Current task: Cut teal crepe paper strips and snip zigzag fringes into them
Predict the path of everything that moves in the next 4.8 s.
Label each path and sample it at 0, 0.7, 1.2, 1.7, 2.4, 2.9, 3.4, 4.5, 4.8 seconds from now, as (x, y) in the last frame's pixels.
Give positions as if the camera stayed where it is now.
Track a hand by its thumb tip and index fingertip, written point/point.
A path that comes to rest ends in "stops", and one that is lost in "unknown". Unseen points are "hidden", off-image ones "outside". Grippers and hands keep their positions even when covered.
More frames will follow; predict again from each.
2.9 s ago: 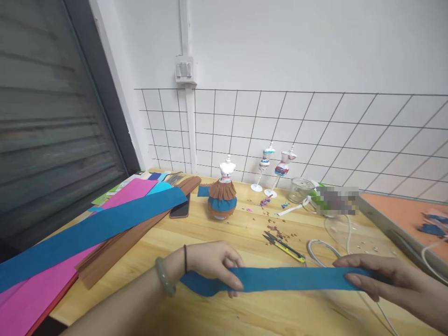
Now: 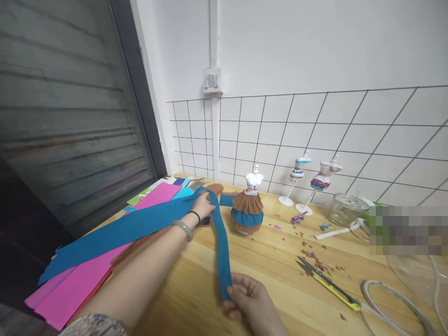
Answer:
narrow teal crepe paper strip: (221, 238) (226, 228) (230, 227) (227, 227) (232, 229) (231, 229) (229, 229) (230, 236) (229, 236)
yellow and black thread snips: (329, 284) (329, 284) (309, 268) (311, 270) (267, 272) (264, 275) (258, 276) (261, 291) (260, 293)
right hand: (225, 288)/(224, 283) (250, 274)/(243, 274) (325, 291)/(310, 280) (328, 293)/(313, 278) (271, 275)/(261, 273) (269, 282)/(263, 290) (264, 281)/(257, 290) (265, 292)/(259, 307) (264, 296)/(257, 309)

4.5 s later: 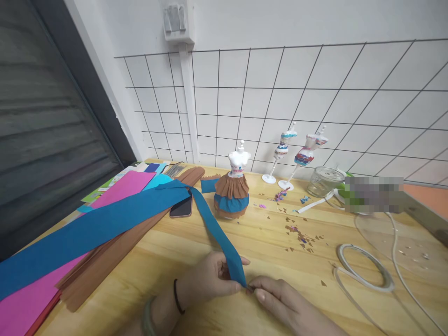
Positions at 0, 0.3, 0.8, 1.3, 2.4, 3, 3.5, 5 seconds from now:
narrow teal crepe paper strip: (214, 227) (212, 227) (213, 228) (212, 227) (213, 227) (212, 228) (212, 228) (231, 256)
yellow and black thread snips: (251, 288) (249, 290) (249, 291) (249, 291) (248, 292) (248, 288) (249, 288) (284, 299)
left hand: (246, 292)/(247, 266) (245, 294)/(248, 267) (245, 297)/(249, 269) (244, 294)/(248, 268) (244, 295)/(248, 270) (244, 290)/(247, 266) (243, 289)/(246, 265) (217, 231)/(223, 230)
right hand: (255, 289)/(249, 303) (255, 293)/(247, 304) (255, 293)/(246, 304) (255, 292)/(246, 304) (254, 293)/(245, 303) (253, 289)/(244, 300) (254, 289)/(245, 302) (272, 312)/(282, 322)

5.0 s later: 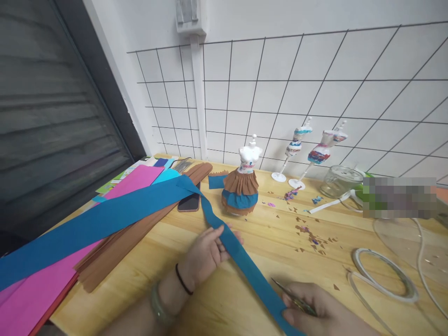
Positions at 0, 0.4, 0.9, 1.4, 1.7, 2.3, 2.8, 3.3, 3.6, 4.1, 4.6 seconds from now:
narrow teal crepe paper strip: (238, 253) (245, 242) (241, 253) (231, 254) (233, 253) (211, 242) (208, 240) (209, 239) (208, 238) (209, 239) (231, 254)
yellow and black thread snips: (295, 299) (320, 289) (329, 285) (320, 248) (315, 247) (330, 259) stops
left hand: (225, 226)/(231, 226) (195, 206)/(197, 202) (179, 201)/(182, 195) (171, 198)/(158, 194) (175, 202)/(158, 191) (242, 266)/(248, 269) (241, 257)/(239, 263) (243, 256)/(240, 261) (244, 255)/(238, 259) (248, 258)/(237, 260) (243, 264)/(243, 253)
right hand: (281, 311)/(291, 322) (313, 301)/(318, 313) (319, 293)/(335, 310) (322, 255)/(316, 242) (316, 264)/(307, 253) (294, 285)/(290, 295) (308, 285)/(302, 293) (322, 297)/(330, 315) (326, 306)/(330, 323) (318, 299)/(331, 317) (309, 293)/(311, 299)

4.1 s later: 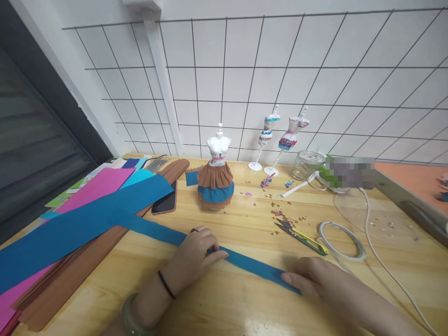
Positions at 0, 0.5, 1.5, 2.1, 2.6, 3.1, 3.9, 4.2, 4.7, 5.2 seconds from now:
narrow teal crepe paper strip: (185, 240) (209, 251) (218, 259) (198, 257) (189, 261) (162, 237) (224, 284) (223, 285) (222, 286) (219, 288)
yellow and black thread snips: (302, 237) (302, 237) (302, 237) (302, 237) (302, 237) (302, 237) (281, 228) (290, 237) (240, 250) (236, 259)
left hand: (226, 252)/(216, 255) (222, 259)/(222, 247) (224, 265)/(222, 252) (124, 229)/(113, 232) (110, 244)/(115, 243) (131, 224)/(137, 219) (209, 235)/(211, 233) (218, 244)/(219, 240) (213, 243)/(215, 237) (220, 251)/(219, 243)
right hand: (290, 277)/(301, 291) (283, 273)/(284, 279) (294, 257)/(293, 256) (254, 273)/(250, 266) (234, 276)/(230, 266) (172, 248)/(176, 224) (280, 246)/(271, 239) (308, 259)/(296, 254) (244, 257)/(244, 269) (235, 269)/(238, 278)

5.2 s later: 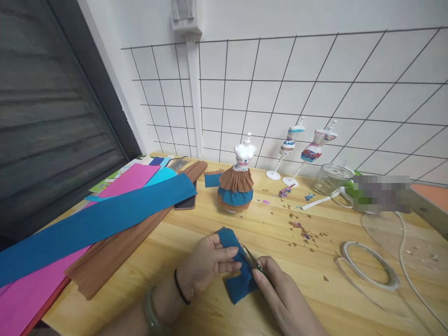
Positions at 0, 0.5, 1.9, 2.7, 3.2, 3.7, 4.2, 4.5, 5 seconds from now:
narrow teal crepe paper strip: (239, 283) (241, 285) (242, 285) (245, 285) (247, 286) (247, 286) (242, 288) (243, 287) (246, 290)
yellow and black thread snips: (253, 261) (254, 261) (253, 257) (253, 256) (253, 254) (254, 254) (265, 267) (258, 256) (251, 260)
left hand: (241, 249)/(238, 243) (242, 250)/(239, 245) (246, 250)/(242, 246) (248, 253)/(244, 237) (249, 253)/(245, 239) (249, 254)/(247, 245) (244, 249)/(242, 244) (240, 245)/(237, 235) (245, 252)/(244, 245)
right hand: (254, 270)/(255, 279) (254, 270)/(254, 280) (255, 266)/(257, 282) (254, 263)/(256, 282) (255, 262)/(256, 282) (258, 261)/(259, 281) (247, 272)/(259, 274) (255, 265)/(259, 274) (252, 269)/(248, 277)

